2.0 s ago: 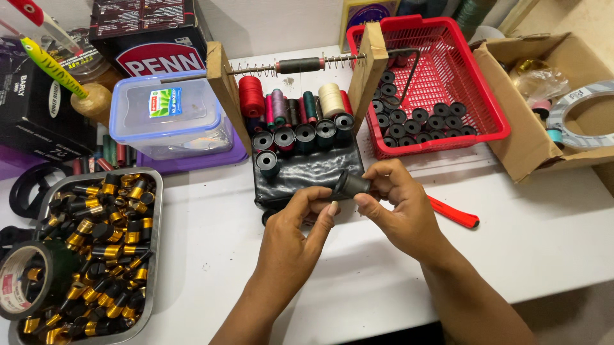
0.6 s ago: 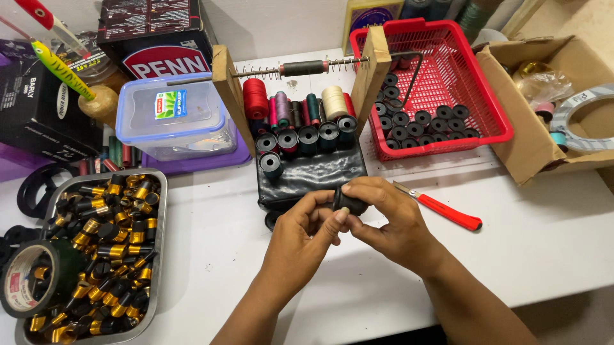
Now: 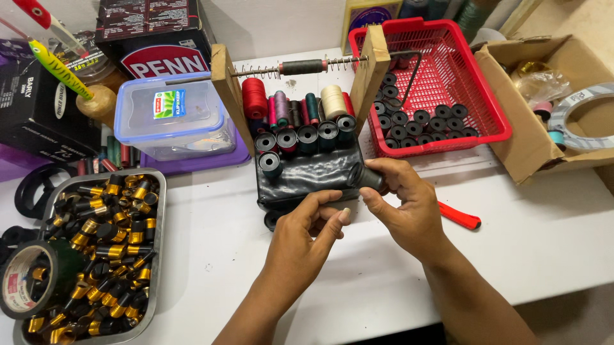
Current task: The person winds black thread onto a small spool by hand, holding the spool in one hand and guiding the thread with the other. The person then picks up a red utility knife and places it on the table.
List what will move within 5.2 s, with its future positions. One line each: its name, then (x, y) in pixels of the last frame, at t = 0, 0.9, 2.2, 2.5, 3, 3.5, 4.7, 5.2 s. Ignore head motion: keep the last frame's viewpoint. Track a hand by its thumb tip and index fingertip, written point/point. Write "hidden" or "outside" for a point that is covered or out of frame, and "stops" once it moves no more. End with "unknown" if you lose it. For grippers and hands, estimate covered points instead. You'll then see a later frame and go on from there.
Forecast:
small black thread spool: (366, 177) (358, 188) (345, 197) (344, 198) (348, 198) (352, 197) (350, 205) (351, 211)
left hand: (346, 215)/(342, 197) (344, 213)/(342, 199) (336, 206)/(337, 191) stops
right hand: (363, 193)/(368, 164) (371, 184)/(372, 183) (369, 214)/(371, 175) (337, 212)/(367, 193) (346, 208)/(357, 195) (347, 211)/(361, 187) (340, 216)/(349, 193) (342, 221)/(346, 198)

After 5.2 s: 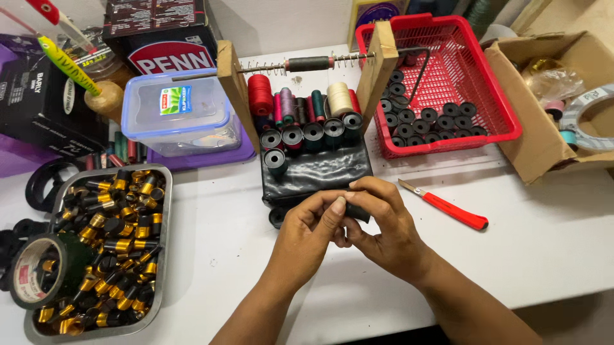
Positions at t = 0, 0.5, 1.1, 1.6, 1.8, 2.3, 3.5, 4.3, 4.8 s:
small black thread spool: (356, 210) (355, 210) (368, 207) (362, 207) (365, 207) (365, 204) (360, 207) (372, 173) (366, 184)
left hand: (344, 203)/(358, 201) (341, 201)/(357, 202) (352, 209)/(360, 202) (347, 208)/(358, 198) (350, 208)/(360, 197) (354, 211)/(356, 200) (349, 208)/(356, 204) (341, 208)/(344, 212) (342, 209)/(349, 199)
right hand: (348, 219)/(351, 197) (347, 217)/(348, 196) (367, 219)/(367, 200) (354, 220)/(353, 196) (360, 217)/(358, 193) (365, 217)/(362, 195) (356, 217)/(355, 197) (372, 189)/(378, 161) (376, 198)/(376, 177)

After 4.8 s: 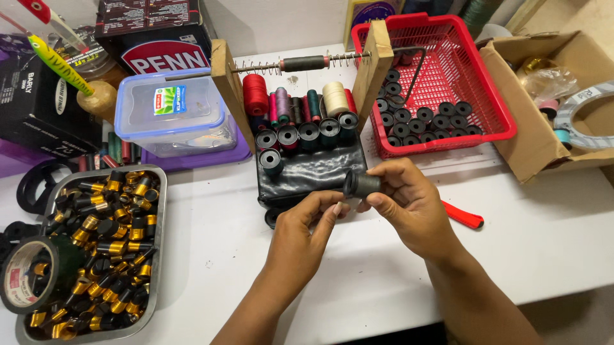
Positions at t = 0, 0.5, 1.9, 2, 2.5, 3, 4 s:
small black thread spool: (362, 184) (349, 241) (363, 215) (362, 240) (352, 194) (368, 174) (354, 254)
left hand: (338, 209)/(345, 200) (292, 192)/(297, 180) (330, 211)/(340, 193) (325, 209)/(336, 190) (307, 214)/(312, 206) (320, 218)/(325, 215) (314, 201)/(320, 185)
right hand: (371, 198)/(372, 177) (358, 252)/(354, 231) (380, 231)/(374, 205) (379, 253)/(368, 228) (352, 213)/(360, 193) (365, 192)/(383, 172) (366, 265)/(364, 245)

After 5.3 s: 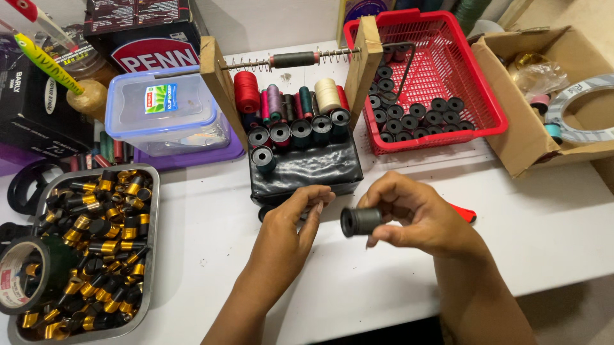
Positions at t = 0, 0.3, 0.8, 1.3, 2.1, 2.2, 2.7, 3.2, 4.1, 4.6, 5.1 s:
small black thread spool: (361, 221) (343, 220) (362, 174) (363, 207) (362, 173) (367, 168) (395, 150) (390, 194) (356, 177) (347, 256) (356, 180)
left hand: (319, 208)/(331, 195) (305, 204)/(308, 198) (322, 216)/(325, 219) (321, 212)/(327, 186) (322, 219)/(325, 223) (324, 220)/(326, 225) (304, 206)/(305, 213) (309, 204)/(316, 210) (319, 222)/(325, 224) (313, 207)/(321, 200) (319, 222)/(323, 226)
right hand: (377, 238)/(372, 209) (347, 236)/(351, 218) (361, 192)/(375, 170) (380, 220)/(379, 196) (359, 190)/(374, 172) (363, 185)/(378, 167) (397, 166)/(411, 148) (412, 208)/(404, 181) (357, 196)/(371, 173) (361, 267)/(359, 247) (358, 196)/(368, 177)

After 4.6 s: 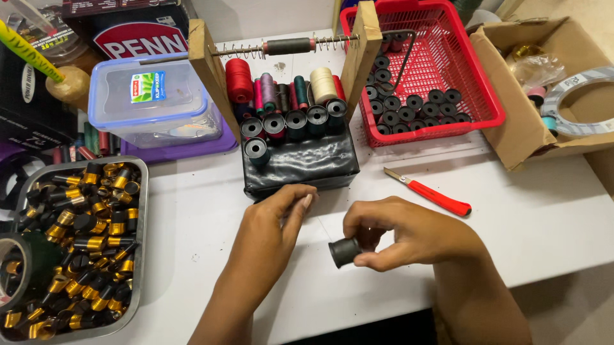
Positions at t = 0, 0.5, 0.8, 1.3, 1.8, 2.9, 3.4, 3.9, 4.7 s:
small black thread spool: (344, 251) (353, 174) (357, 178) (351, 258) (352, 180) (349, 186) (357, 211) (346, 196) (359, 252)
left hand: (309, 201)/(317, 194) (315, 216)/(320, 221) (318, 214)/(324, 217) (308, 201)/(316, 194) (319, 219)/(322, 225) (320, 216)/(322, 224) (323, 215)/(334, 209) (319, 222)/(321, 228) (323, 215)/(330, 209)
right hand: (358, 263)/(356, 242) (355, 189)/(366, 171) (360, 197)/(372, 175) (365, 272)/(360, 247) (354, 197)/(365, 180) (352, 204)/(362, 186) (368, 230)/(375, 201) (349, 216)/(358, 196) (375, 269)/(371, 239)

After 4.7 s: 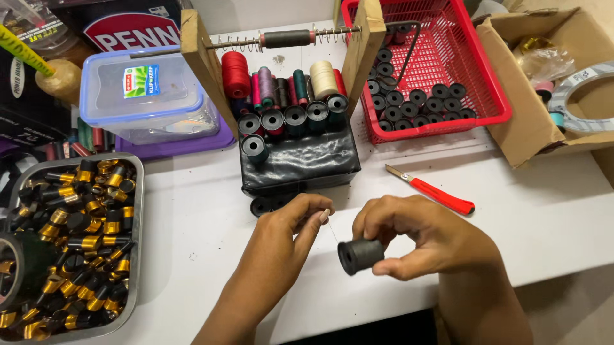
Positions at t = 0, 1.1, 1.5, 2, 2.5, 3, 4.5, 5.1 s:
small black thread spool: (361, 255) (363, 232) (348, 203) (360, 183) (360, 233) (361, 266) (330, 257) (320, 278)
left hand: (324, 215)/(331, 208) (324, 221)/(338, 217) (318, 212)/(323, 219) (329, 220)/(333, 230) (334, 229)/(342, 232) (337, 254)/(342, 253) (305, 243)/(310, 250) (292, 243)/(294, 232)
right hand: (377, 273)/(373, 241) (373, 253)/(378, 222) (351, 222)/(360, 204) (363, 203)/(377, 181) (374, 253)/(373, 217) (373, 281)/(364, 248) (337, 271)/(330, 260) (331, 288)/(321, 268)

